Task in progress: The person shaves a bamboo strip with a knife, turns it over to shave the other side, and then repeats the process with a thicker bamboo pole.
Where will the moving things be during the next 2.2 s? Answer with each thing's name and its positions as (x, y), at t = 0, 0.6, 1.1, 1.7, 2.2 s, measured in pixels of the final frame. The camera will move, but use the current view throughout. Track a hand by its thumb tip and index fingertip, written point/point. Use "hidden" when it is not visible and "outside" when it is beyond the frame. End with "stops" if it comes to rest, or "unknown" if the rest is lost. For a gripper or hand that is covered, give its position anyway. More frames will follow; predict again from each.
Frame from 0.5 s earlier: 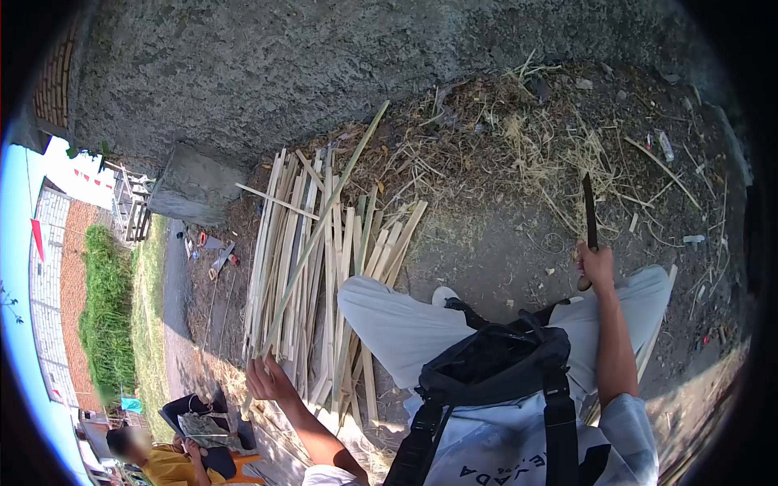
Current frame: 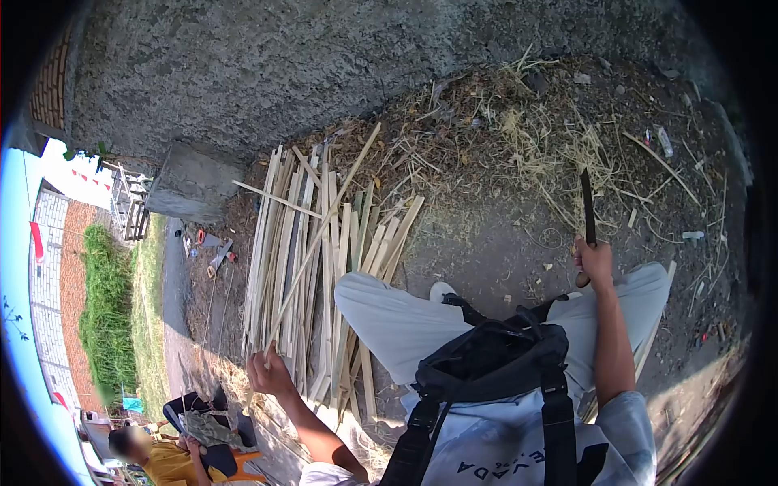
long flat bamboo strip: (317, 238) (318, 255) (329, 276) stops
dark-bladed knife: (591, 227) (584, 234) (580, 235) stops
left hand: (269, 344)/(262, 354) (296, 363)/(294, 374) (337, 374)/(338, 386) (341, 374)/(347, 384) (350, 370)/(357, 386)
right hand: (579, 237)/(580, 253) (572, 245)/(576, 256) stops

